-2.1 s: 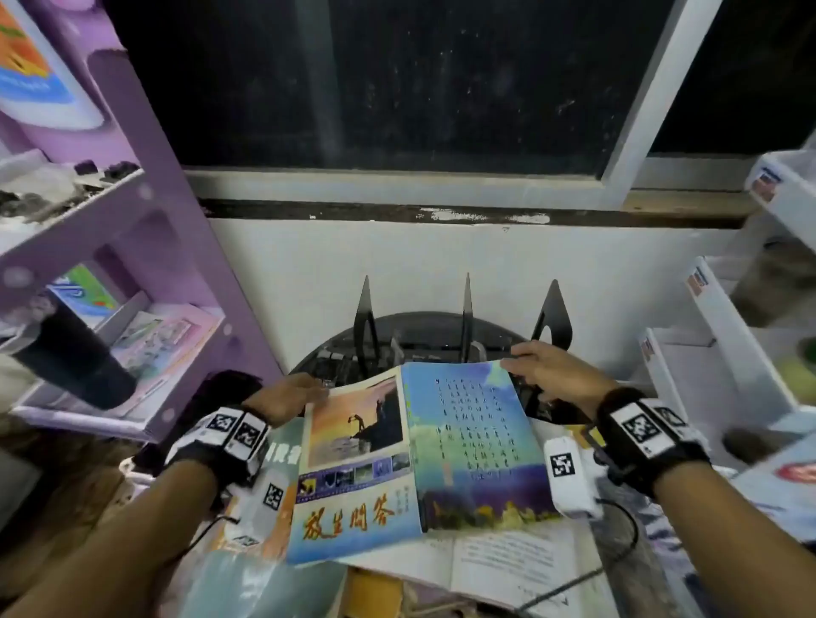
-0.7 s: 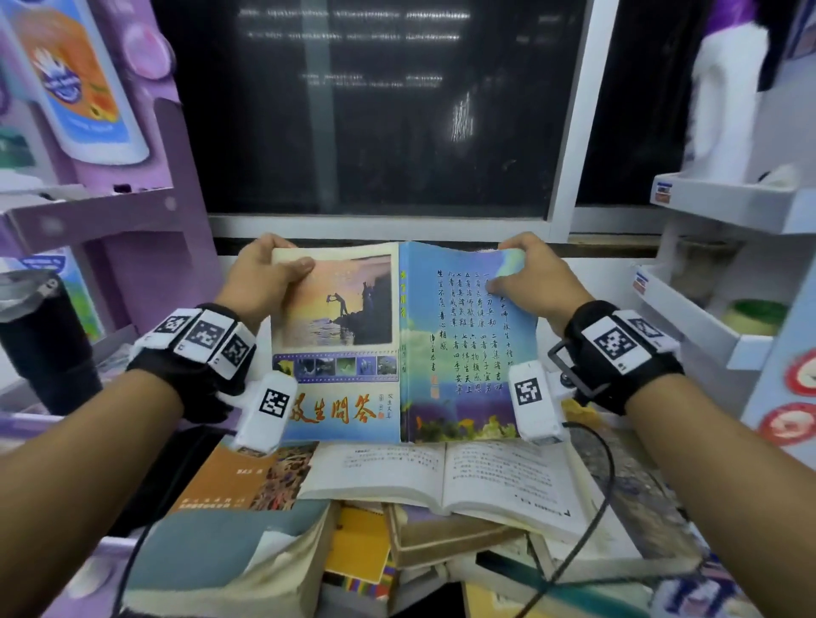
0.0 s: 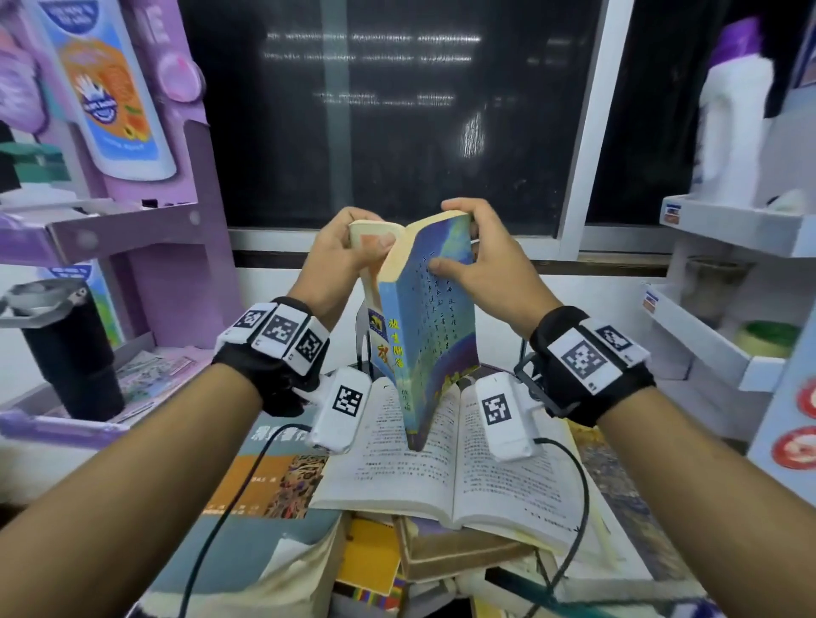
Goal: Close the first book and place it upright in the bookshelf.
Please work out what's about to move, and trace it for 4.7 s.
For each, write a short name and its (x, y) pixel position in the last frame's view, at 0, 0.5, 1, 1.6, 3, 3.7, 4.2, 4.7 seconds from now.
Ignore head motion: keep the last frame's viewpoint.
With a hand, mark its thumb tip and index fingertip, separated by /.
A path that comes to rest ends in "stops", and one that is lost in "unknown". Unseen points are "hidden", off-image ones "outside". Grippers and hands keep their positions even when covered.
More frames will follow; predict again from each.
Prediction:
blue paperback with sunset picture: (421, 325) (415, 334) (377, 347) (378, 343) (400, 290) (378, 329) (365, 330) (360, 330)
left hand: (392, 239)/(381, 231) (404, 248)/(414, 209) (348, 235)/(361, 236) (348, 225)/(347, 234) (363, 301)/(369, 298) (359, 304)/(366, 296) stops
right hand: (426, 261)/(442, 207) (432, 255)/(420, 231) (441, 225)/(416, 241) (374, 295)/(376, 237) (415, 249)/(416, 226) (376, 295)/(377, 277) (350, 313)/(360, 303) (352, 350)/(359, 311)

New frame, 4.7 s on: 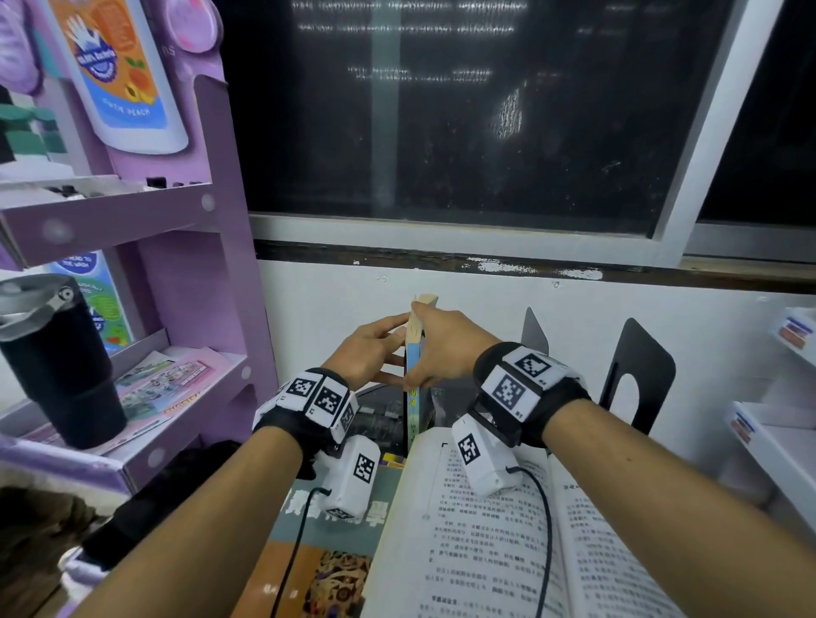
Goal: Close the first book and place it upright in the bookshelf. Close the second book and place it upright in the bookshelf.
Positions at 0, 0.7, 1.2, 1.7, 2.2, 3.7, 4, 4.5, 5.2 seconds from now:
blue paperback with sunset picture: (414, 366) (422, 369) (415, 375) (410, 378) (473, 414) stops
cream-yellow paperback: (548, 533) (548, 533) (548, 533) (548, 533) (548, 533) (534, 540) (544, 525) (571, 437) (551, 416)
left hand: (406, 326)/(420, 315) (407, 326)/(417, 315) (402, 325)/(414, 315) (397, 340)/(413, 333) (400, 376)/(398, 391) (465, 460)/(443, 420) (469, 427)/(458, 395) (495, 339)/(493, 300) (474, 325)/(455, 289)
right hand: (401, 389)/(409, 333) (422, 344)/(415, 292) (402, 359)/(404, 311) (402, 395)/(405, 313) (470, 381)/(476, 315) (618, 507)/(620, 461) (636, 488)/(630, 432) (686, 392)/(688, 348) (703, 322)/(711, 310)

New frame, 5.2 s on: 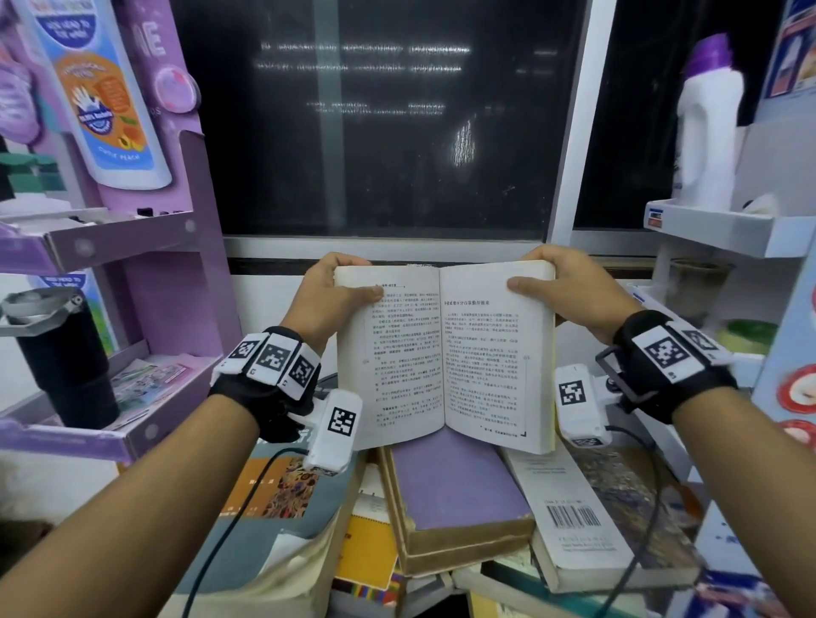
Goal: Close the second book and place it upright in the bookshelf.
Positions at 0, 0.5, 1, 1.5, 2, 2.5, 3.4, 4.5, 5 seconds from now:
cream-yellow paperback: (444, 354) (435, 345) (419, 352) (407, 344) (392, 347) (397, 346) (387, 306) (337, 327) (336, 320)
left hand: (380, 290)/(368, 268) (413, 256)/(413, 260) (436, 252)/(431, 259) (390, 263)/(399, 265) (345, 279)/(365, 269) (359, 267)/(384, 265) (371, 304)/(371, 296) (359, 305)/(360, 298) (358, 305)/(365, 300)
right hand: (509, 278)/(517, 272) (450, 272)/(463, 256) (408, 294)/(433, 259) (426, 317)/(438, 265) (426, 316)/(435, 277) (422, 318)/(412, 279) (410, 285)/(411, 269) (361, 347)/(368, 319) (365, 358)/(374, 317)

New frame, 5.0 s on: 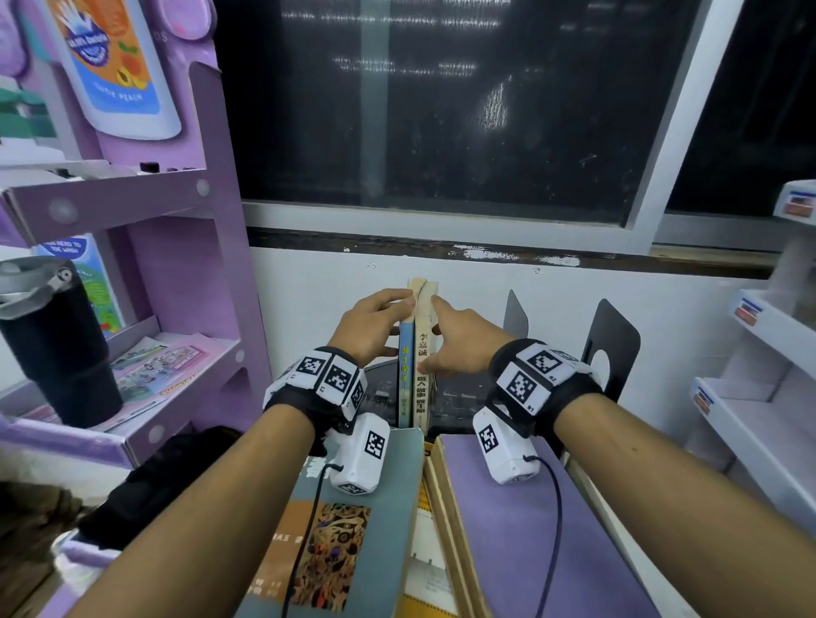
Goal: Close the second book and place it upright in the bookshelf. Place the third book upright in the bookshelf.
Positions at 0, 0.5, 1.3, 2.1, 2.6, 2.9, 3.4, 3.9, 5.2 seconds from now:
cream-yellow paperback: (423, 361) (451, 425) stops
thick grey-green book with orange band: (342, 535) (342, 535) (301, 549) (309, 552) (302, 542) (296, 530) (290, 461) (314, 440) (555, 410)
left hand: (409, 300)/(415, 293) (375, 319)/(375, 310) (308, 444)/(289, 429) (305, 468)/(278, 433) (308, 463)/(285, 430) (286, 445)/(281, 424) (245, 362)/(263, 330) (248, 353)/(250, 289) (530, 321)/(447, 279)
right hand: (415, 368)/(426, 315) (436, 371)/(450, 317) (373, 461)/(410, 409) (387, 499)/(405, 439) (388, 492)/(408, 440) (385, 480)/(405, 426) (379, 417)/(401, 323) (369, 360)/(386, 284) (601, 291)/(620, 215)

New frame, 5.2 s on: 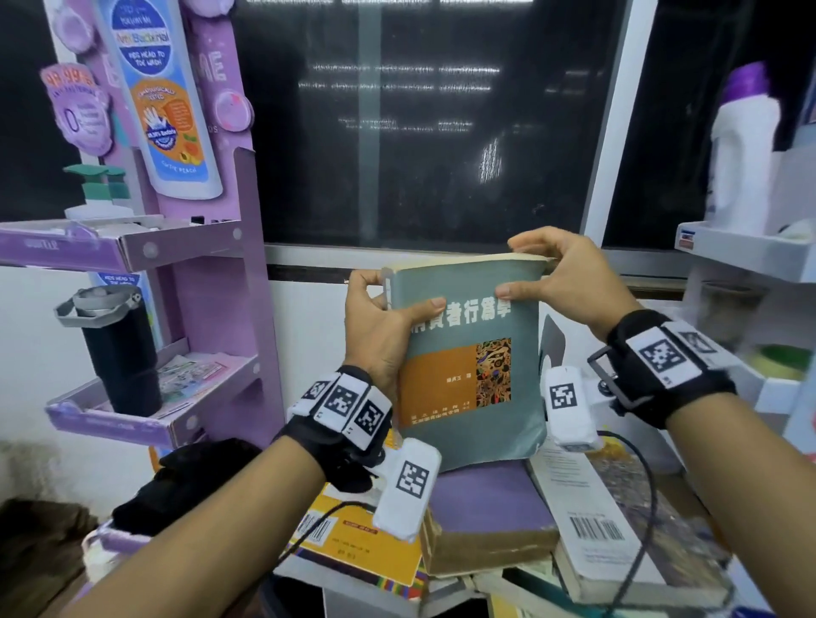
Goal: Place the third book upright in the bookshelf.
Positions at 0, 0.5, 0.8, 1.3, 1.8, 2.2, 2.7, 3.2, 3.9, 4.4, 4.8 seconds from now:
cream-yellow paperback: (438, 380) (438, 380) (438, 380) (438, 380) (438, 380) (438, 380) (438, 380) (438, 380) (454, 363) (412, 362) (401, 357)
thick grey-green book with orange band: (465, 363) (470, 365) (463, 375) (478, 385) (482, 381) (481, 384) (502, 376) (544, 356) (545, 357) (515, 351) (470, 335)
left hand: (446, 307)/(398, 284) (486, 299)/(459, 281) (419, 274)/(454, 290) (431, 281)/(467, 293) (464, 275)/(443, 243) (462, 281)/(453, 261) (487, 272)/(474, 254) (472, 334)/(467, 327) (469, 347)/(483, 344) (418, 324)/(412, 315) (396, 333)/(398, 310)
right hand: (491, 290)/(506, 246) (509, 298)/(532, 282) (490, 265)/(481, 285) (462, 293)/(486, 268) (503, 316)/(486, 263) (479, 324)/(476, 299) (505, 307)/(516, 278) (550, 293)/(563, 269) (549, 293)/(564, 270) (518, 282)/(531, 264) (476, 268)/(490, 254)

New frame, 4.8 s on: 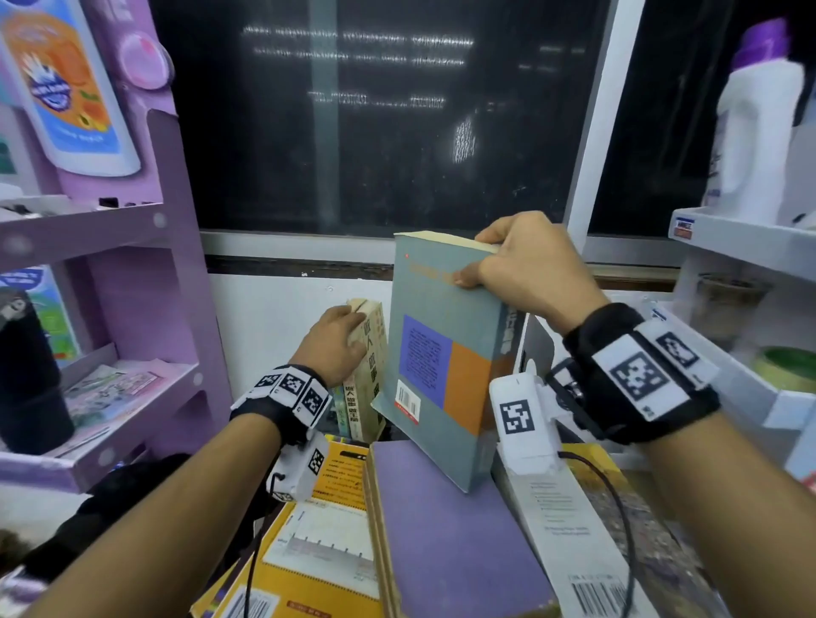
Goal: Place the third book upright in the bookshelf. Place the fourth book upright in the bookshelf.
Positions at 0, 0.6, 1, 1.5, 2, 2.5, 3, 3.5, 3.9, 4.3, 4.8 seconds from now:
cream-yellow paperback: (365, 372) (352, 372) (345, 372) (341, 371) (334, 373) (336, 372) (336, 373) (348, 388) stops
thick grey-green book with orange band: (446, 354) (384, 332) (365, 344) (358, 353) (350, 360) (350, 360) (355, 367) (375, 387) stops
thick worn purple book: (453, 535) (453, 535) (453, 535) (453, 535) (453, 535) (453, 535) (453, 535) (453, 535) (452, 530) (444, 529) (440, 495)
left hand: (358, 343)/(360, 313) (360, 346)/(362, 311) (358, 376)/(360, 312) (359, 380)/(361, 314) (365, 376)/(356, 324) (366, 374)/(357, 323) (361, 380)/(349, 318) (345, 419)/(332, 412) (405, 459)/(375, 460) (411, 464)/(381, 465) (408, 421)/(405, 422)
right hand: (453, 269)/(471, 250) (407, 265)/(422, 252) (382, 292)/(394, 284) (371, 312)/(386, 300) (355, 303)/(369, 312) (354, 308)/(370, 325) (366, 317)/(388, 308) (423, 417)/(439, 420) (434, 461)/(458, 468) (435, 484)/(453, 432) (442, 458)/(456, 414)

